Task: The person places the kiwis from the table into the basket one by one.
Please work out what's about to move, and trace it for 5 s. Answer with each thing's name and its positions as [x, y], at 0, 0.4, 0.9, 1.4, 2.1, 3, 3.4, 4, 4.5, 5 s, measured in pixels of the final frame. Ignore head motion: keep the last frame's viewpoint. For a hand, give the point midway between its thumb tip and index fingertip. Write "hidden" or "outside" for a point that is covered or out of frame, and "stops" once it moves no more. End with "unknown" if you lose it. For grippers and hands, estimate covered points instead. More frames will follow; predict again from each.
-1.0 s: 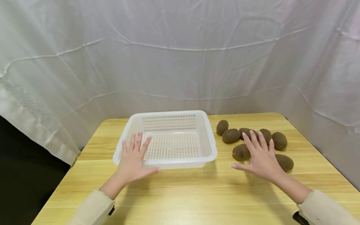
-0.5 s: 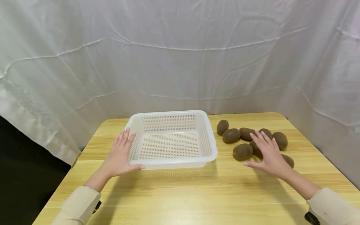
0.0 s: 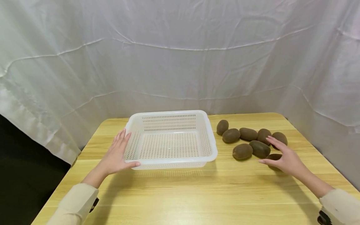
brown kiwi: [277, 162] [277, 162] [277, 162] [280, 162] [280, 163] [271, 149] [263, 144] [246, 139] [226, 134] [209, 136]
right hand: [264, 149] [275, 154] [285, 159] [285, 161] [286, 163] [279, 149] [269, 144] [252, 138] [231, 134] [214, 135]

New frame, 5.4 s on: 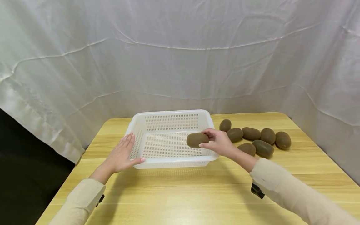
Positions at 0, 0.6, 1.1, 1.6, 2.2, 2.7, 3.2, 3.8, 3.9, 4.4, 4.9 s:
brown kiwi: [198, 140] [185, 147] [186, 152] stops
brown kiwi: [246, 150] [246, 150] [246, 150] [246, 150] [246, 150] [246, 150] [246, 150] [244, 151] [244, 151] [240, 151] [238, 152]
right hand: [201, 139] [187, 146] [184, 146] [194, 139] [216, 137] [230, 141] [244, 144] [247, 146] [246, 147] [245, 151] [241, 151]

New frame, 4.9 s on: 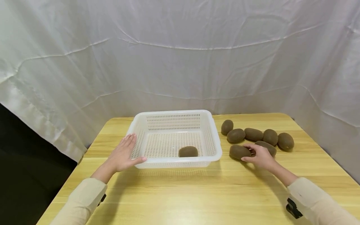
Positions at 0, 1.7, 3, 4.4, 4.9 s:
brown kiwi: [240, 153] [218, 128] [200, 139] stops
right hand: [243, 152] [222, 128] [200, 138] [233, 136] [242, 140]

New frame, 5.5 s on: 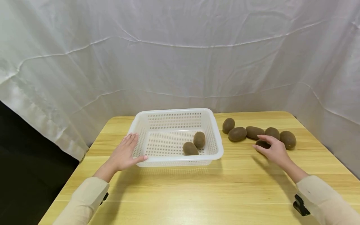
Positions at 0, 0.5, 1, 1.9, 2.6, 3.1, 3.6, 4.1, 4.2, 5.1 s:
dark brown kiwi: [263, 146] [263, 146] [266, 147] [264, 147] [256, 143] [249, 138] [240, 131] [229, 129] [227, 129] [205, 133]
right hand: [257, 140] [265, 143] [267, 146] [266, 146] [258, 142] [251, 136] [243, 130] [232, 128] [229, 127] [208, 132]

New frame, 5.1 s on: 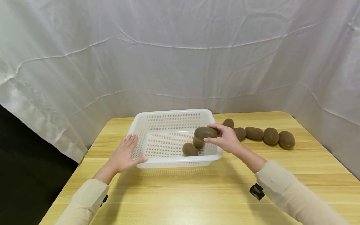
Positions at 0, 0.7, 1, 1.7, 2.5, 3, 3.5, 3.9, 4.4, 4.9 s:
dark brown kiwi: [206, 134] [190, 138] [185, 143] [159, 138] stops
right hand: [207, 132] [191, 136] [186, 140] [182, 143] [201, 134] [218, 132] [230, 130] [236, 128] [240, 127] [240, 128]

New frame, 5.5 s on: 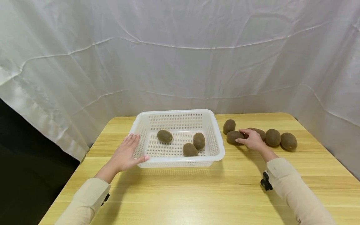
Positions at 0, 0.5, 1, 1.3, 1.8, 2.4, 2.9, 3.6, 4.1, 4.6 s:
brown kiwi: [236, 137] [235, 138] [234, 139] [235, 139] [240, 138] [237, 132] [231, 128] [212, 134] [197, 139] [184, 145]
right hand: [237, 135] [237, 136] [236, 137] [238, 136] [243, 135] [241, 130] [235, 126] [215, 132] [200, 137] [187, 144]

